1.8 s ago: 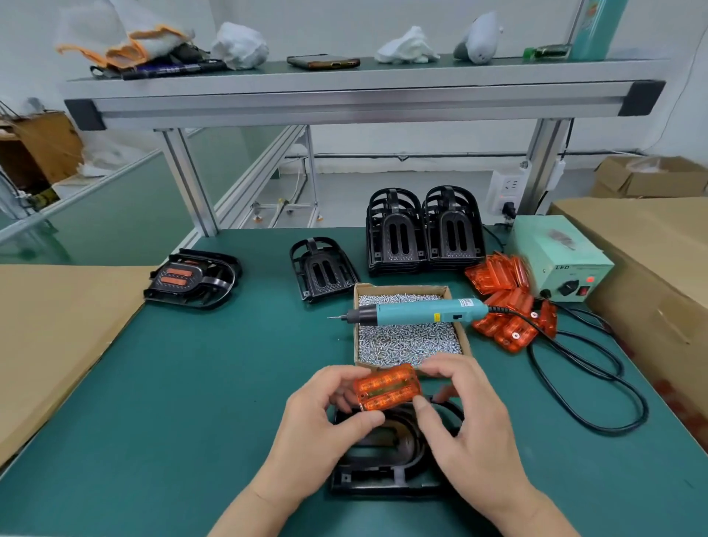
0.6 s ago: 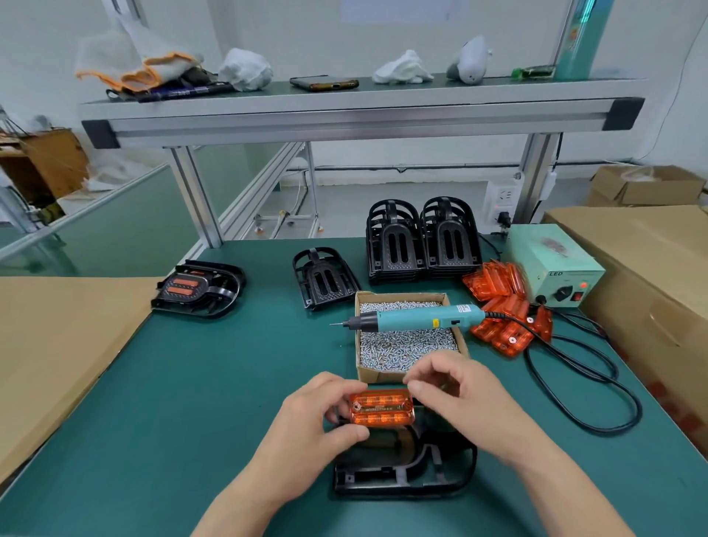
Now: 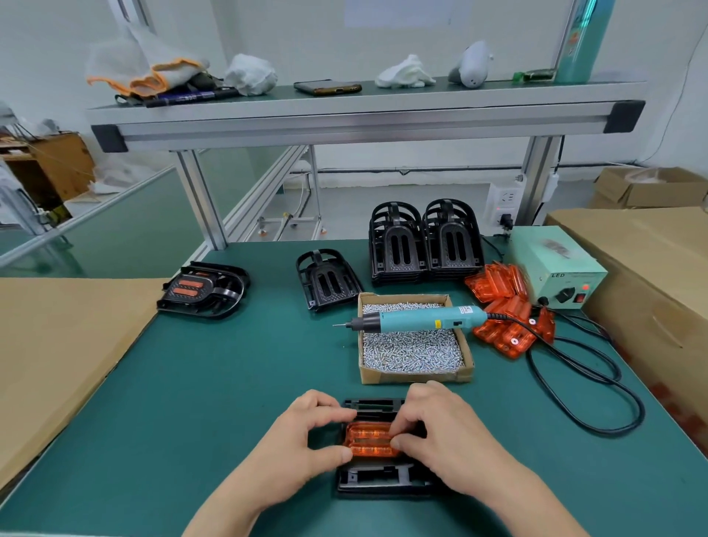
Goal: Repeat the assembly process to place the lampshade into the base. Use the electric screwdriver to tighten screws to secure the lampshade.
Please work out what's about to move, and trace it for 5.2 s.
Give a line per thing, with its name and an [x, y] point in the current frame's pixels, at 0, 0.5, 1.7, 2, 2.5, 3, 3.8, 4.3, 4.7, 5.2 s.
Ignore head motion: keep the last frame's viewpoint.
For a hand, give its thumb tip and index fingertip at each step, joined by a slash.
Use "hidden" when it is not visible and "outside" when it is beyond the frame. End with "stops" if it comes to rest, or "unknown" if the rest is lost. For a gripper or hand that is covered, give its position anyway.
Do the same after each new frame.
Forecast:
orange lampshade: [372, 438] [373, 444] [389, 445] stops
teal electric screwdriver: [420, 319] [420, 319] [510, 298] [501, 300] [505, 300] [511, 305] [515, 303] [514, 300] [510, 300] [509, 302]
left hand: [351, 451]/[360, 415] [386, 458]/[389, 417] [388, 348]/[396, 335] [389, 352]/[393, 355] [394, 352]/[400, 351] [387, 357]/[396, 364] [400, 363]/[411, 331] [396, 352]/[396, 354] [398, 365]/[401, 356] [399, 369]/[400, 358]
right hand: [383, 433]/[384, 432] [382, 430]/[388, 431] [501, 260]/[501, 267] [484, 267]/[494, 275] [489, 266]/[498, 276] [497, 271]/[503, 284] [496, 268]/[503, 281] stops

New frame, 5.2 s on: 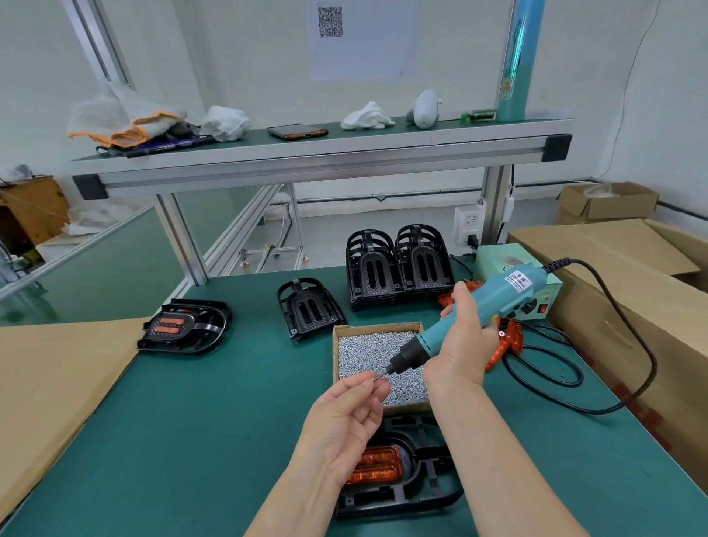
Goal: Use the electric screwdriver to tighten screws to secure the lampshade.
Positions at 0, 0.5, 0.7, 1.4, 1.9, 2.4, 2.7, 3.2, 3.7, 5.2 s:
teal electric screwdriver: [469, 317] [467, 319] [466, 319] [466, 337] [446, 350] [441, 353] [437, 354] [432, 358] [481, 331] [470, 326]
small silver screw: [376, 379] [376, 380] [376, 381] [379, 420] hidden hidden hidden hidden hidden hidden
left hand: [377, 388]/[378, 378] [376, 392]/[374, 381] [374, 389]/[372, 381] [373, 426]/[373, 371] [389, 503]/[365, 423] [392, 504]/[364, 423] [391, 503]/[363, 423] [391, 501]/[363, 425] [376, 451]/[362, 410] [377, 419]/[379, 410]
right hand: [456, 283]/[463, 294] [454, 286]/[460, 297] [452, 288]/[458, 298] [446, 307]/[454, 317] [414, 329]/[422, 339] [406, 336]/[416, 344] [402, 341]/[413, 353] [396, 349]/[408, 365] [450, 303]/[457, 314] [448, 292]/[455, 309]

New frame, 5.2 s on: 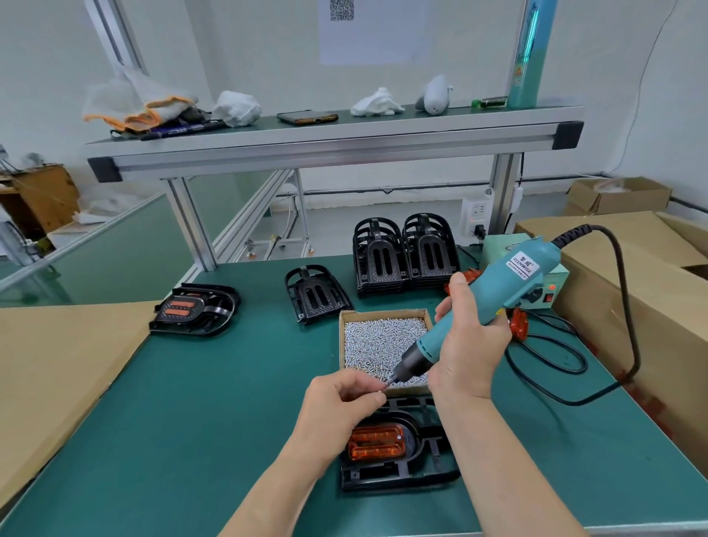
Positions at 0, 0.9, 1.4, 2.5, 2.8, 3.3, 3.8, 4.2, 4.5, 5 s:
teal electric screwdriver: [476, 308] [447, 326] [408, 341] [389, 342] [386, 339] [494, 335] [513, 360] [499, 348] [499, 347] [494, 343]
left hand: [383, 398]/[385, 389] [374, 419]/[362, 413] [374, 485]/[353, 415] [374, 484]/[355, 426] [374, 484]/[355, 428] [373, 483]/[356, 428] [376, 490]/[355, 419] [379, 493]/[363, 427] [379, 494]/[361, 424] [382, 500]/[365, 430]
right hand: [455, 274]/[461, 292] [424, 296]/[431, 315] [376, 321]/[382, 340] [356, 331]/[366, 347] [352, 331]/[363, 347] [482, 298]/[483, 311] [539, 343]/[514, 346] [489, 340]/[492, 346] [505, 334]/[489, 339] [503, 330]/[486, 334]

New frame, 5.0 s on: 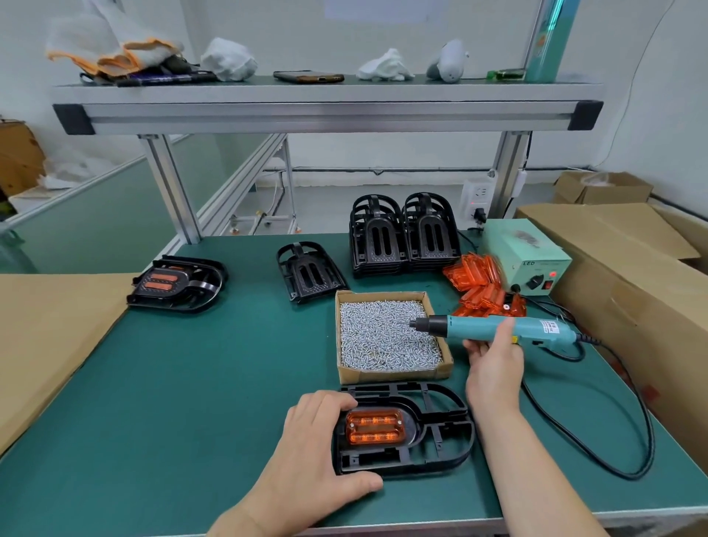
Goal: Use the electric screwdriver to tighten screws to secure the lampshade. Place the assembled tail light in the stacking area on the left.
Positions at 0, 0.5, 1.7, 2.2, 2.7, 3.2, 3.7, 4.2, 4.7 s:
orange lampshade: [375, 427] [383, 427] [132, 325] [154, 297] [151, 298] stops
black plastic base: [404, 428] [406, 428] [156, 324] [172, 298] [181, 301] [166, 300] stops
teal electric screwdriver: [496, 329] [489, 326] [488, 328] [485, 330] [483, 330] [487, 335] stops
black plastic base: [311, 271] [311, 271] [311, 271] [311, 271] [311, 271] [313, 268] [310, 272] [295, 286] [325, 356]
left hand: [384, 487]/[367, 415] [401, 486]/[387, 449] [116, 311]/[129, 299] [156, 275]/[168, 268] [157, 274]/[162, 275] [314, 304]/[305, 288] [283, 292]/[283, 292] [248, 315]/[245, 320] [273, 386]/[265, 387]
right hand: [507, 316]/[487, 319] [501, 319]/[482, 320] [475, 329]/[468, 323] [492, 314]/[471, 313] [487, 314]/[473, 313] [496, 321]/[485, 317] [491, 321]/[478, 331] [487, 323]/[474, 336] [486, 341]/[472, 356]

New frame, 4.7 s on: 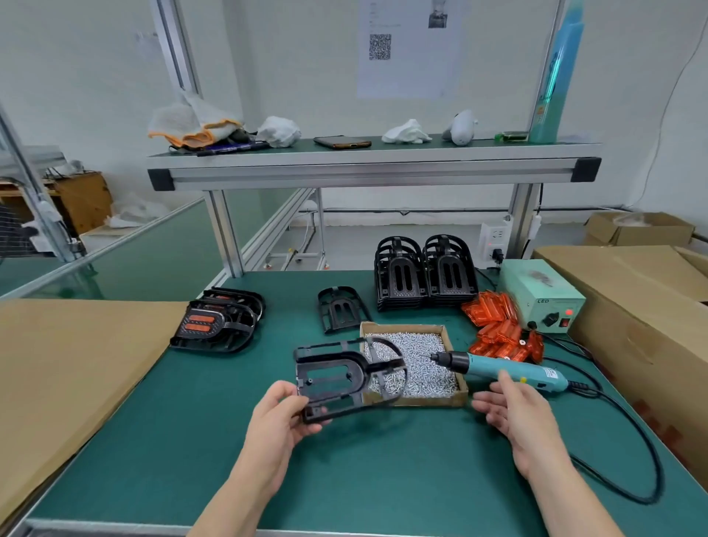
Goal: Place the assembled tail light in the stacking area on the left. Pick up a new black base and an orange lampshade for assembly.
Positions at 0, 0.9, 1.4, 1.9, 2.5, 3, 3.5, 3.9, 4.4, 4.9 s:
black plastic base: [350, 378] [412, 440] [413, 445] [414, 444] [413, 446] [413, 444] [412, 445] [413, 447] [410, 455] [410, 455]
orange lampshade: hidden hidden hidden hidden hidden [466, 315] [473, 317] [433, 325] [392, 394] [386, 400]
left hand: [303, 402]/[297, 402] [357, 436]/[343, 457] [363, 417]/[353, 422] [363, 421]/[352, 421] [355, 415]/[349, 420] [356, 414]/[348, 419] [355, 414]/[349, 419] [354, 413]/[350, 419] [383, 420]/[370, 366] [375, 418]/[372, 382]
right hand: [499, 371]/[486, 386] [457, 404]/[452, 407] [462, 416]/[457, 419] [461, 402]/[459, 410] [475, 310]/[478, 295] [469, 315]/[470, 326] [481, 313]/[471, 309] [431, 329]/[429, 323] [398, 410]/[394, 408] [399, 422]/[409, 385]

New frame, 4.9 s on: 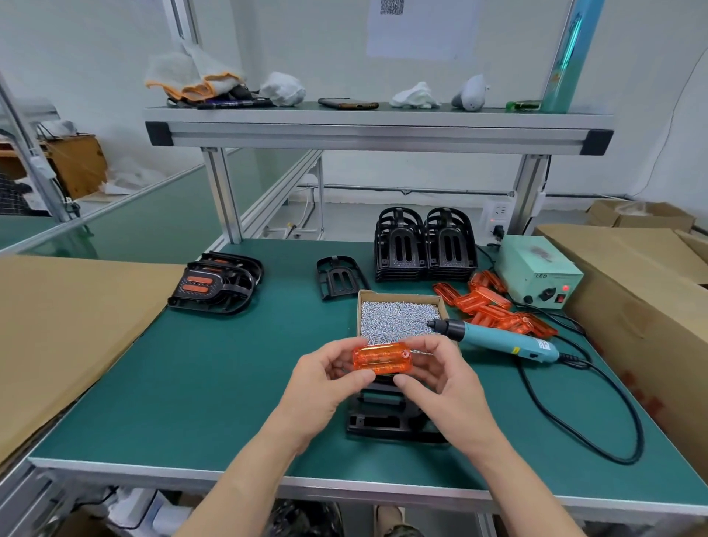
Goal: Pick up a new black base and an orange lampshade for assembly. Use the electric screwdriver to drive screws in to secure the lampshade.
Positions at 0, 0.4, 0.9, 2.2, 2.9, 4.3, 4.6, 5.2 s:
teal electric screwdriver: [496, 340] [496, 340] [496, 340] [496, 340] [496, 340] [522, 319] [519, 313] [517, 315]
orange lampshade: [382, 359] [383, 362] [381, 357] [382, 397] [394, 401] stops
left hand: [371, 375]/[369, 342] [372, 378]/[371, 336] [403, 372]/[389, 350] [361, 398]/[366, 390] [376, 403]/[378, 401] [397, 333]/[403, 331] [403, 367]/[404, 357] [417, 383]/[415, 371]
right hand: [394, 380]/[405, 346] [393, 382]/[404, 349] [373, 390]/[390, 363] [394, 391]/[397, 393] [504, 337]/[493, 353] [505, 285]/[512, 292] [506, 274]/[508, 286] [502, 278]/[511, 289]

